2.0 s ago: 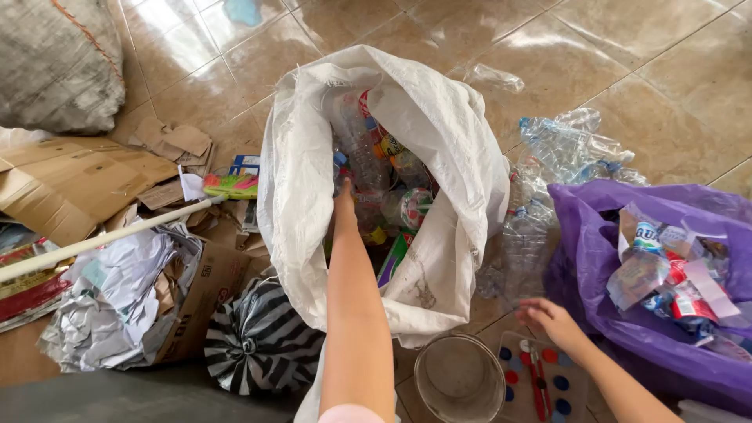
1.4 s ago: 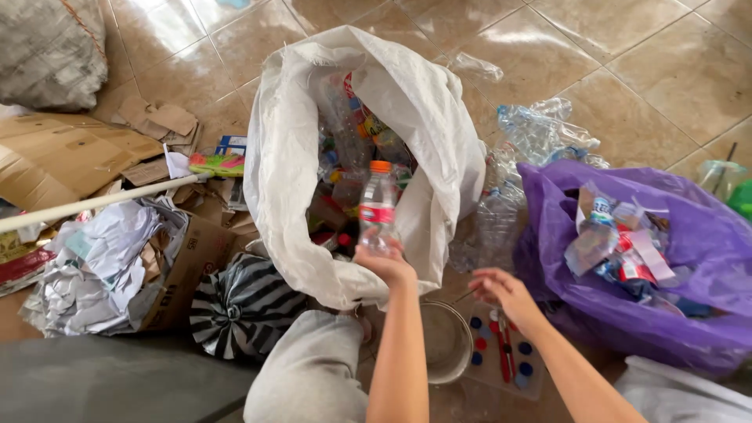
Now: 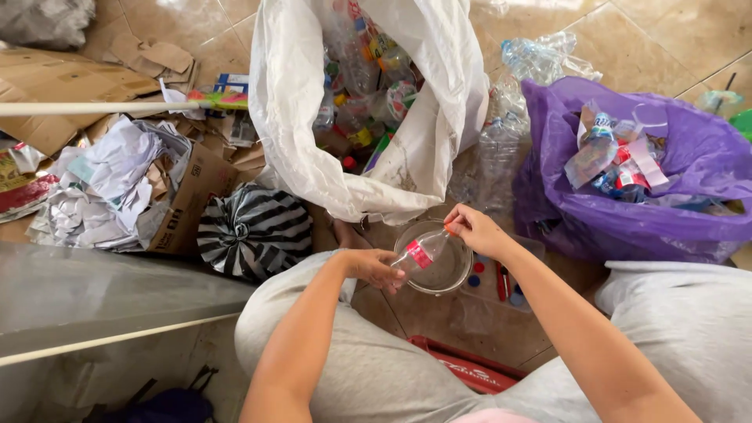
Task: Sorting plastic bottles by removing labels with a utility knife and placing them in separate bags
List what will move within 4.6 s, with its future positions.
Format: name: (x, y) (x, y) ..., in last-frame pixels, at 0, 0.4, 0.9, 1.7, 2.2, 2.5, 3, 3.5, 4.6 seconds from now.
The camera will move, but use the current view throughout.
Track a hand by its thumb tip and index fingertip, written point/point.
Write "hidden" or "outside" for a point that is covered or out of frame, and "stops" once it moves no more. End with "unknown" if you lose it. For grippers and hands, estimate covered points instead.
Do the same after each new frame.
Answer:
small clear plastic bottle with orange neck ring: (421, 253) (411, 250) (403, 239) (399, 254) (401, 257) (412, 248) (407, 279) (421, 270) (424, 273)
orange bottle cap: (452, 228) (440, 223) (457, 210) (462, 279) stops
red bottle label with white backing: (419, 253) (410, 251) (403, 239) (407, 248) (408, 257) (417, 247) (415, 281) (429, 271) (432, 274)
left hand: (404, 276)/(404, 270) (390, 271)/(402, 260) (373, 232)/(388, 266) (403, 247)/(385, 264) (412, 259)/(386, 251) (411, 258)/(400, 239) (410, 283)/(398, 269) (421, 262)/(401, 266) (424, 268)/(404, 275)
right hand: (447, 227)/(447, 225) (445, 227)/(433, 212) (459, 215)/(449, 201) (490, 272)/(494, 262) (459, 253)/(465, 242) (453, 261)/(462, 244) (466, 261)/(467, 249) (446, 271)/(452, 260) (443, 260)/(454, 254)

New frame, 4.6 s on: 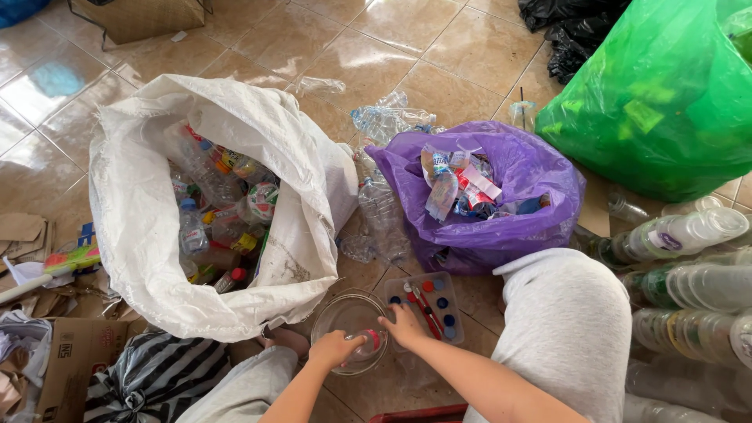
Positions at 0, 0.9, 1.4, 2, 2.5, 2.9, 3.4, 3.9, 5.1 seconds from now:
small clear plastic bottle with orange neck ring: (365, 343) (339, 331) (338, 322) (334, 316) (352, 323) (346, 279) (342, 245) (353, 244) (387, 191)
red utility knife: (428, 313) (428, 313) (428, 313) (428, 313) (428, 313) (428, 313) (421, 305) (422, 320) (448, 259)
red bottle label with white backing: (374, 341) (343, 328) (341, 318) (342, 312) (357, 319) (350, 277) (342, 244) (354, 245) (387, 193)
left hand: (363, 339)/(348, 353) (339, 338)/(322, 344) (337, 327)/(321, 335) (344, 318)/(322, 309) (359, 340)/(341, 324) (325, 282)/(326, 292) (342, 281)/(364, 263) (354, 281)/(380, 241) (402, 224)/(370, 188)
right hand: (380, 319)/(389, 307) (390, 351)/(366, 331) (396, 350)/(375, 327) (411, 323)/(409, 318) (435, 317)/(438, 299) (441, 317)/(443, 314) (434, 339)/(441, 321) (438, 348)/(440, 344) (461, 236)/(452, 190)

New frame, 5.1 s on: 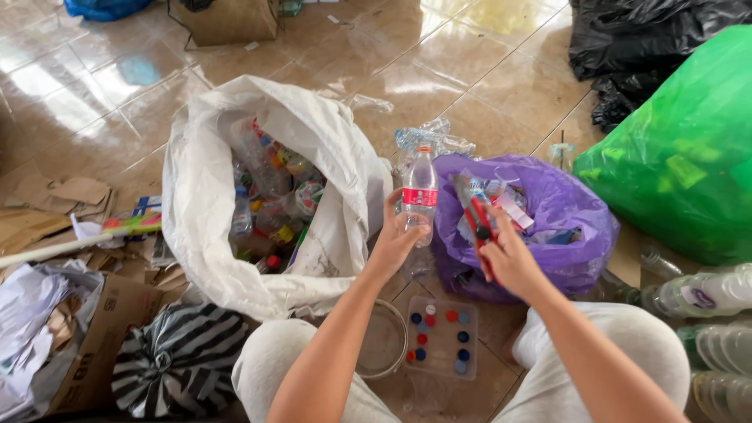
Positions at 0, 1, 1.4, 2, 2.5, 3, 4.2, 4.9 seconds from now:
small clear plastic bottle with orange neck ring: (419, 196) (419, 185) (410, 182) (417, 185) (461, 218) (448, 218) (431, 218) (425, 215)
red utility knife: (479, 231) (463, 206) (457, 208) (503, 200) (518, 196) (513, 200) (510, 202) (504, 200)
red bottle label with white backing: (419, 197) (418, 188) (410, 183) (417, 185) (460, 219) (447, 218) (436, 217) (428, 216)
left hand: (429, 228)/(404, 192) (423, 209)/(402, 179) (410, 203)/(392, 180) (414, 197)/(409, 185) (447, 232)/(459, 222) (433, 229)/(448, 218) (396, 223)/(433, 230) (399, 226)/(432, 213)
right hand: (485, 248)/(482, 203) (465, 236)/(454, 198) (455, 238)/(444, 200) (478, 229)/(481, 205) (465, 224)/(492, 207) (462, 219)/(482, 210) (460, 216)/(478, 206) (456, 220)/(473, 209)

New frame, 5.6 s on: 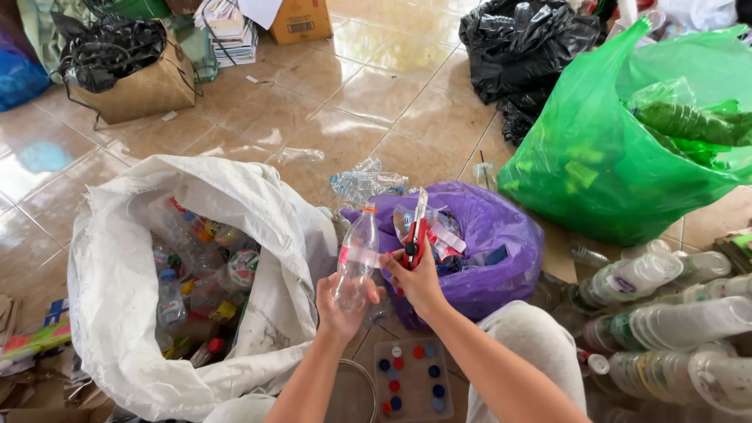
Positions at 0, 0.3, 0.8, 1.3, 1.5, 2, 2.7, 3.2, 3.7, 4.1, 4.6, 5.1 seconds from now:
small clear plastic bottle with orange neck ring: (357, 257) (354, 252) (364, 274) (384, 258) (382, 269) (352, 253) (298, 245) (299, 284) (300, 280) (302, 278) (367, 292) (364, 271)
red utility knife: (415, 239) (414, 240) (416, 242) (436, 233) (421, 234) (431, 222) (469, 206) (504, 244) (486, 241) (473, 238) (434, 248) (422, 255)
red bottle label with white backing: (362, 256) (358, 251) (367, 267) (381, 257) (380, 265) (376, 253) (399, 227) (458, 226) (455, 234) stops
left hand: (325, 266)/(370, 281) (320, 265)/(347, 279) (328, 282)/(368, 272) (366, 273)/(378, 262) (371, 269)/(382, 257) (359, 257)/(349, 240) (289, 240)/(294, 231) (298, 279)/(303, 269) (298, 276)/(300, 265) (300, 277)/(301, 265) (375, 316)/(363, 281) (372, 279)/(360, 261)
right hand: (382, 256)/(404, 242) (383, 254)/(401, 245) (386, 258)/(403, 251) (404, 246)/(419, 240) (395, 250)/(404, 242) (404, 243)/(415, 235) (441, 220)/(453, 217) (475, 240)/(491, 245) (491, 222)/(477, 230) (481, 223)/(455, 233) (419, 255)/(413, 245) (419, 254)/(400, 254)

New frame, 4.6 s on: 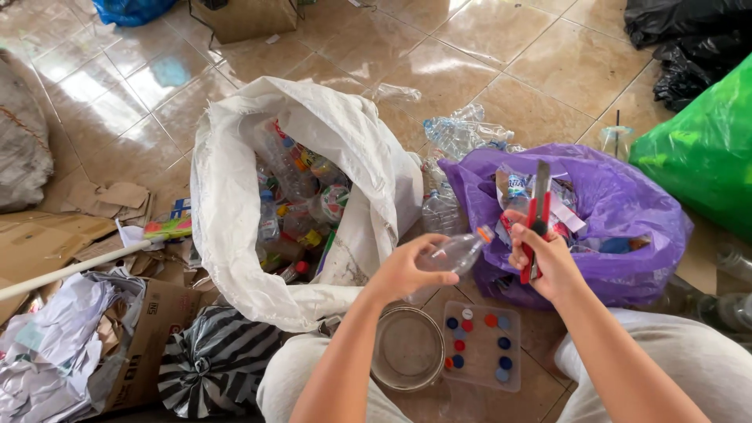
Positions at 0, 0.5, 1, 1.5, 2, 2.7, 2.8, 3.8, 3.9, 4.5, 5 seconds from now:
small clear plastic bottle with orange neck ring: (452, 255) (451, 232) (448, 221) (451, 213) (473, 204) (467, 205) (468, 204) (477, 194) (473, 196) (475, 193) (469, 209)
red utility knife: (537, 221) (521, 227) (501, 227) (494, 230) (514, 224) (510, 224) (511, 224) (519, 219) (517, 215) (510, 221) (510, 224)
left hand: (458, 282)/(449, 242) (460, 242)/(448, 220) (452, 219)/(445, 211) (455, 214)/(443, 208) (481, 233)/(480, 220) (479, 243)/(471, 225) (482, 242)/(473, 229) (503, 248)/(480, 224) (503, 248)/(483, 223) (485, 246)/(472, 216) (479, 239)/(466, 228)
right hand: (517, 226)/(512, 213) (518, 224)/(494, 220) (476, 240)/(475, 231) (462, 243)/(476, 250) (478, 232)/(490, 230) (477, 238)/(485, 232) (482, 237)/(488, 238) (494, 223)/(495, 221) (488, 228)/(493, 221) (485, 242)/(487, 232) (483, 237)/(483, 231)

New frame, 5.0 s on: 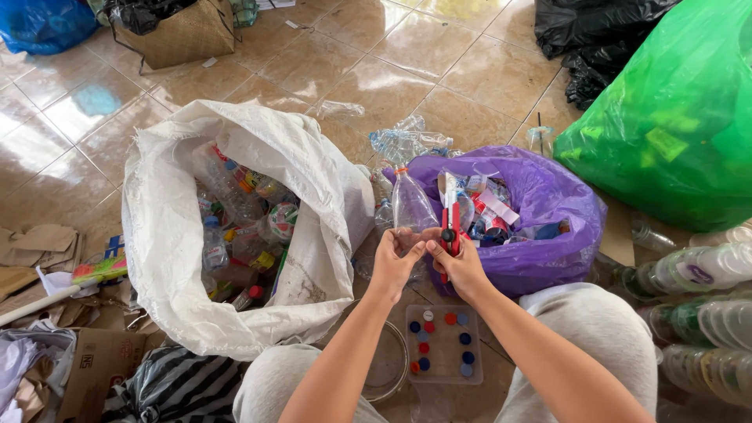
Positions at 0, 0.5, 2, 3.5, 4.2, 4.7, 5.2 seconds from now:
small clear plastic bottle with orange neck ring: (412, 215) (420, 215) (430, 224) (427, 244) (435, 233) (424, 215) (417, 264)
red utility knife: (450, 226) (461, 226) (454, 219) (454, 215) (471, 208) (487, 201) (460, 241)
left hand: (424, 243)/(412, 233) (427, 237)/(419, 238) (430, 227)/(427, 242) (430, 229)/(420, 248) (425, 224)/(430, 229) (412, 223)/(412, 219) (415, 262)/(418, 264)
right hand: (428, 241)/(428, 235) (430, 241)/(433, 238) (439, 223)/(437, 230) (429, 227)/(434, 229) (445, 211)/(448, 222) (477, 196)/(459, 202) (434, 249)/(444, 256)

